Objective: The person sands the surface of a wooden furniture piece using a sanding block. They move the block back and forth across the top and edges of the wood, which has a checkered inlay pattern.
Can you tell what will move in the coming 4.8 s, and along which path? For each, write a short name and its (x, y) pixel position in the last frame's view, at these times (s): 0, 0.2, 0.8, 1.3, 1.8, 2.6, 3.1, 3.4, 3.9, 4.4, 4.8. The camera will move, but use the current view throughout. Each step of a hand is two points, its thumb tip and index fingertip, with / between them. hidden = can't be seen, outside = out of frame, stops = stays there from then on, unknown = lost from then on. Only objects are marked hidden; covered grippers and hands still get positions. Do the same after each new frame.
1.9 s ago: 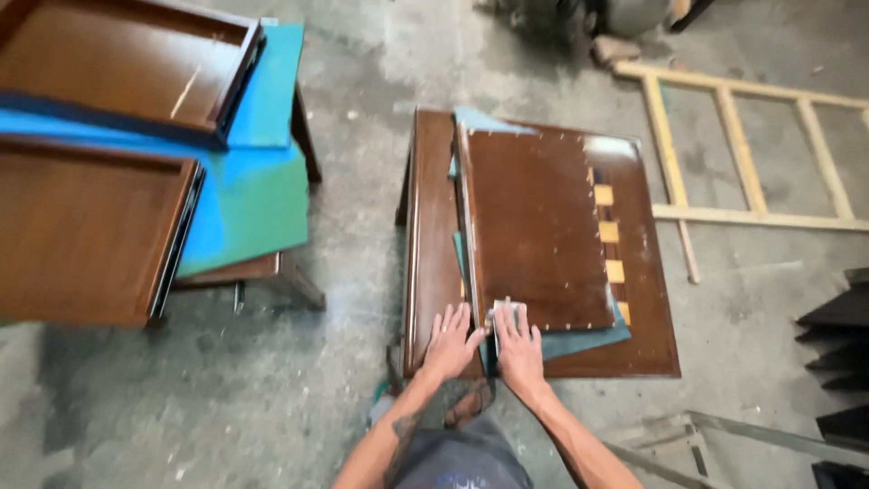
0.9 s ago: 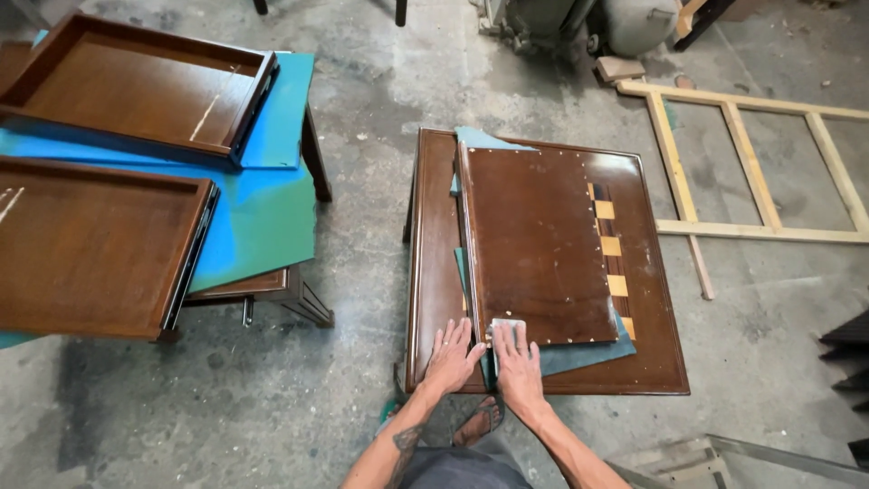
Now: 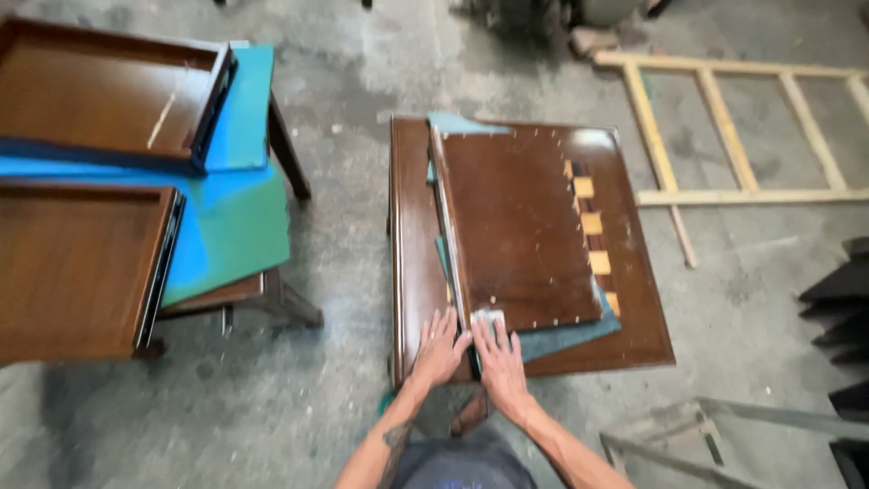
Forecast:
folded grey sandpaper: (487, 323) (489, 318) (495, 319) (501, 316) (524, 306) (518, 355) (493, 343) stops
left hand: (469, 336)/(454, 310) (472, 331)/(456, 312) (471, 338)/(454, 315) (471, 338)/(455, 315) (471, 338)/(453, 313) (468, 317)/(446, 290) (426, 274)/(408, 247) stops
right hand: (492, 362)/(473, 324) (491, 357)/(474, 321) (497, 349)/(481, 319) (497, 344)/(487, 310) (530, 331)/(522, 292) (522, 338)/(523, 338) (486, 320)/(501, 337) (483, 319)/(495, 331) (479, 317)/(487, 322) (489, 319)/(495, 322) (486, 320)/(491, 321)

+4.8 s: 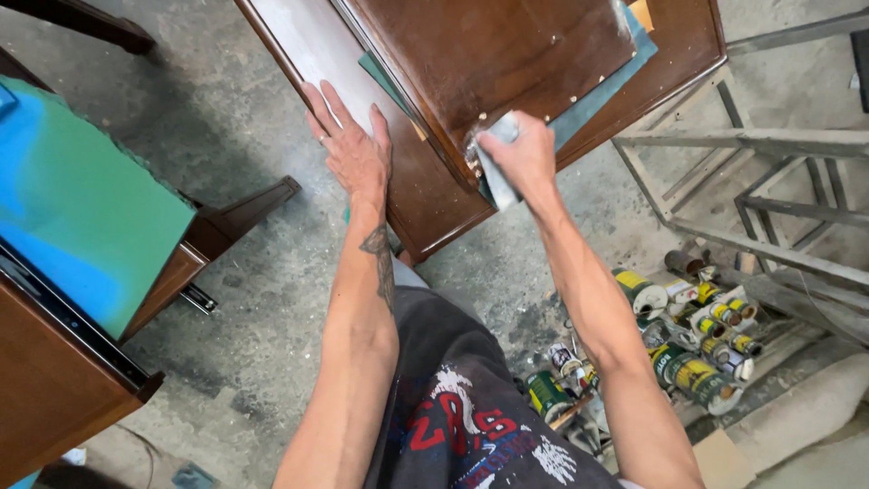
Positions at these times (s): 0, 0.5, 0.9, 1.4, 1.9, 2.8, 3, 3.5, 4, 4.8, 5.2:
folded grey sandpaper: (498, 160) (492, 167) (508, 152) (507, 154) (521, 139) (522, 151) (508, 167) (494, 167) (498, 158) (524, 109) (513, 127)
right hand: (485, 141)/(491, 139) (477, 146)/(487, 144) (508, 146)/(498, 134) (494, 179)/(473, 150) (529, 173)/(487, 136) (543, 136)/(527, 119) (491, 145)/(518, 151) (473, 148)/(501, 150) (479, 141)/(500, 135) (533, 109)/(526, 99) (481, 151)/(486, 118)

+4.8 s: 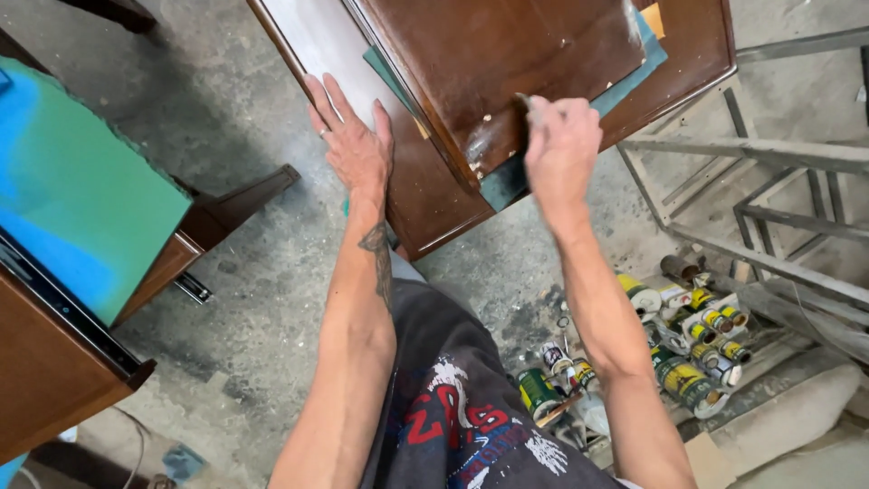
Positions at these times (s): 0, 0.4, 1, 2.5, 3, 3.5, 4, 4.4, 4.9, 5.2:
folded grey sandpaper: (530, 114) (517, 131) (511, 132) (514, 129) (486, 142) (520, 148) (510, 145) (502, 148) (515, 136) (504, 144)
right hand: (539, 114)/(531, 104) (484, 154)/(490, 121) (483, 156)/(485, 123) (479, 156)/(490, 121) (480, 161)/(503, 113) (504, 122)/(537, 130) (492, 117)/(525, 123) (484, 121)/(513, 130) (496, 108)/(526, 113) (490, 114)/(520, 116)

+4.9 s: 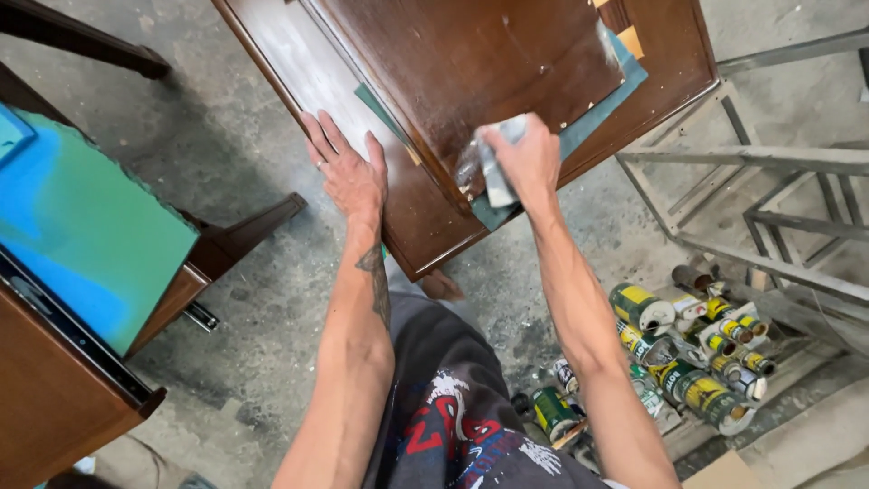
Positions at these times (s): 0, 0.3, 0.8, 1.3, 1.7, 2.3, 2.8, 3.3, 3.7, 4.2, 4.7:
folded grey sandpaper: (501, 160) (492, 167) (516, 147) (509, 140) (529, 116) (534, 107) stops
right hand: (481, 135)/(511, 138) (476, 140)/(507, 140) (503, 161)/(485, 137) (479, 156)/(485, 132) (504, 121)/(507, 89) (491, 107)/(504, 74) stops

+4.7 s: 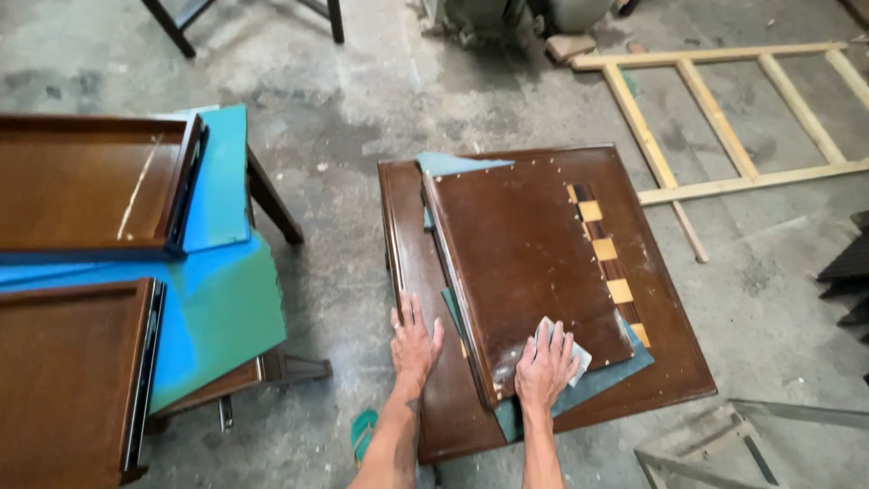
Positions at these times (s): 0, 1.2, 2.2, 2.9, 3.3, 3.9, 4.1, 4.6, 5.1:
folded grey sandpaper: (563, 350) (555, 399) (556, 400) (562, 395) (553, 404) (528, 418) (537, 415) (523, 423) (532, 403)
right hand: (531, 341)/(545, 322) (560, 363)/(566, 373) (564, 366)/(567, 373) (575, 362)/(577, 368) (563, 373)/(563, 380) (548, 380)/(565, 365) (559, 376)/(578, 364) (539, 387)/(558, 369) (546, 376)/(566, 364)

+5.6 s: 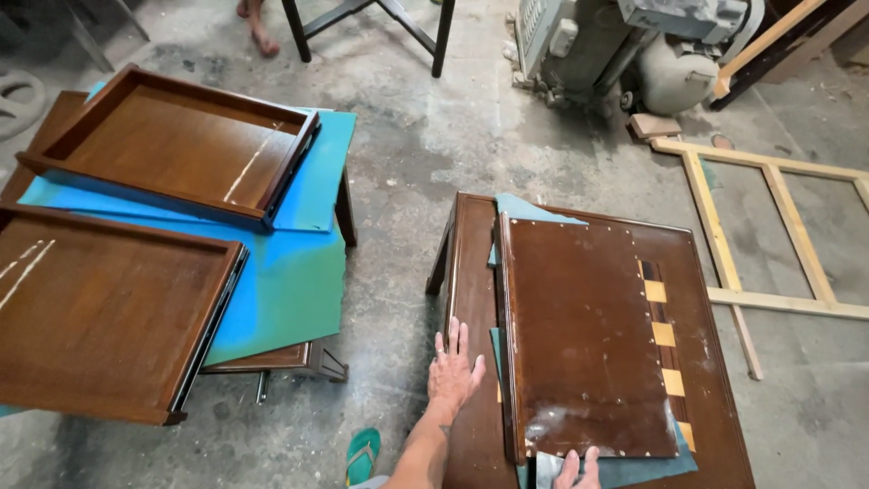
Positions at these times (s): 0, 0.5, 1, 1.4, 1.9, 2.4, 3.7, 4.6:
folded grey sandpaper: (549, 470) (551, 469) outside outside outside (580, 484) (596, 484) (595, 488)
right hand: (573, 451)/(595, 447) (574, 451)/(596, 445) (552, 461)/(571, 450) (566, 462)/(577, 455) (599, 473)/outside (595, 448)/(597, 467) (622, 457)/(620, 472) (619, 461)/(622, 466)

